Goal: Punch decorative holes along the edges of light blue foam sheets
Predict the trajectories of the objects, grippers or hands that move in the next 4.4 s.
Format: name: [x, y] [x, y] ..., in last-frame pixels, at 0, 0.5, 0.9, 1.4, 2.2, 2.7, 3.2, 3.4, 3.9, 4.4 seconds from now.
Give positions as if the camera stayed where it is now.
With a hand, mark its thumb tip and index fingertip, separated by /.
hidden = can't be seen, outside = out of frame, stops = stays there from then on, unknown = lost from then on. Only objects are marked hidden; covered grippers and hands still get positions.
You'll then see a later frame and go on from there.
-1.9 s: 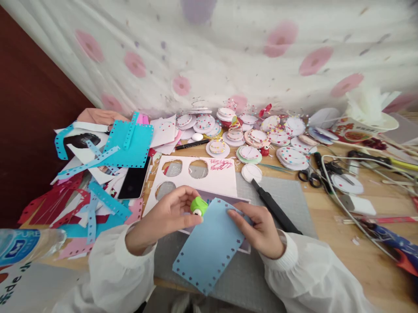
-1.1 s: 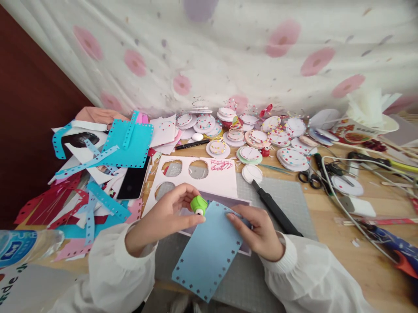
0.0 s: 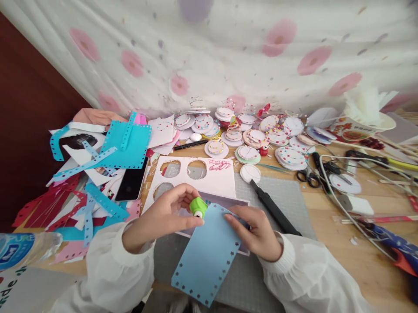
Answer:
light blue foam sheet: [208, 252] [211, 248] [204, 254] [207, 248] [211, 252] [220, 269] [214, 267] [216, 266] [224, 262] [220, 260]
small green craft punch: [198, 208] [199, 207] [199, 205] [205, 210] [208, 211] [206, 223] [206, 220] [206, 219] [206, 223] [207, 219]
left hand: [205, 221]/[199, 201] [206, 222]/[200, 201] [205, 217]/[201, 199] [211, 224]/[209, 200] [213, 227]/[213, 204] [214, 236]/[211, 216] [214, 234]/[210, 214] [215, 234]/[211, 215] [216, 236]/[210, 217] [218, 231]/[212, 214]
right hand: [226, 216]/[224, 223] [228, 216]/[224, 221] [227, 218]/[222, 219] [227, 218]/[222, 220] [227, 217]/[234, 230] [227, 226]/[230, 236] [226, 224]/[227, 234] [226, 221]/[233, 234] [227, 221]/[223, 226] [227, 221]/[223, 227]

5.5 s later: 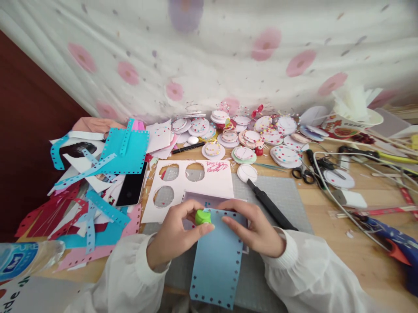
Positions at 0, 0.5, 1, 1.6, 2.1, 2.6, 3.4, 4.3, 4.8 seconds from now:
light blue foam sheet: [218, 259] [209, 266] [212, 269] [228, 254] [219, 260] [220, 248] [224, 242] [226, 243] [230, 247]
small green craft punch: [203, 217] [204, 216] [204, 214] [195, 211] [194, 216] [191, 215] [205, 216] stops
left hand: [213, 223]/[207, 217] [210, 225]/[210, 216] [210, 221]/[210, 213] [203, 224]/[203, 204] [200, 227]/[200, 209] [196, 222]/[199, 206] [215, 231]/[206, 204] [214, 230]/[207, 205] [216, 226]/[206, 206]
right hand: [223, 220]/[216, 213] [204, 236]/[194, 207] [202, 231]/[196, 209] [232, 217]/[229, 219] [235, 218]/[233, 222] [213, 209]/[220, 216] [216, 208]/[221, 217] [217, 206]/[221, 214] [219, 206]/[222, 214]

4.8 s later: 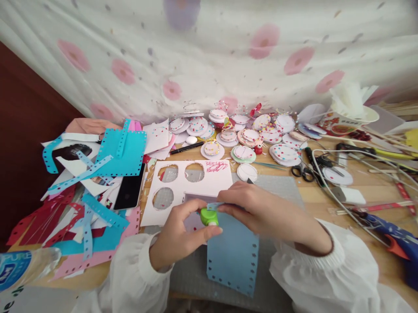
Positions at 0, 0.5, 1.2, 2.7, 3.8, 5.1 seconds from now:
light blue foam sheet: [233, 250] [226, 260] [223, 267] [213, 251] [223, 241] [213, 243]
small green craft punch: [209, 217] [214, 221] [212, 214] [198, 212] [215, 212] [205, 203]
left hand: [218, 228]/[207, 208] [223, 229]/[218, 215] [218, 220]/[217, 216] [206, 222]/[206, 210] [203, 224]/[202, 201] [198, 202]/[197, 194]
right hand: [221, 208]/[224, 216] [220, 247]/[210, 212] [218, 230]/[211, 214] [230, 216]/[227, 215] [221, 217]/[212, 210] [199, 199]/[213, 198]

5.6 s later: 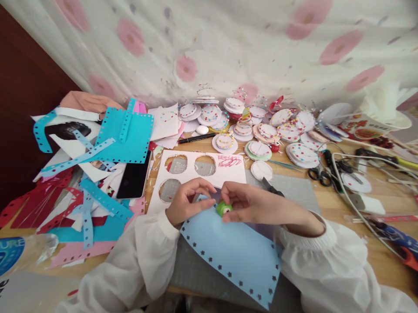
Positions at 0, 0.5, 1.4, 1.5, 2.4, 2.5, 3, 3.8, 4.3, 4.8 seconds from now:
light blue foam sheet: [233, 252] [237, 262] [236, 264] [236, 264] [238, 265] [236, 266] [249, 262] [253, 258] [241, 261] [242, 257]
small green craft punch: [224, 209] [228, 218] [228, 217] [227, 217] [229, 219] [229, 219] [236, 225] [235, 221] [238, 217] [238, 222]
left hand: [216, 202]/[214, 193] [220, 211]/[222, 208] [223, 212]/[225, 211] [223, 212]/[225, 210] [222, 212]/[225, 211] [222, 213]/[226, 211] [249, 261]/[223, 225] [249, 256]/[223, 225] [216, 232]/[209, 230] [221, 228]/[209, 232]
right hand: [222, 219]/[229, 207] [227, 234]/[221, 224] [223, 230]/[219, 227] [222, 230]/[217, 224] [223, 230]/[224, 226] [223, 230]/[226, 226] [238, 241]/[228, 229] [237, 233]/[233, 223] [237, 234]/[232, 221] [237, 240]/[228, 221]

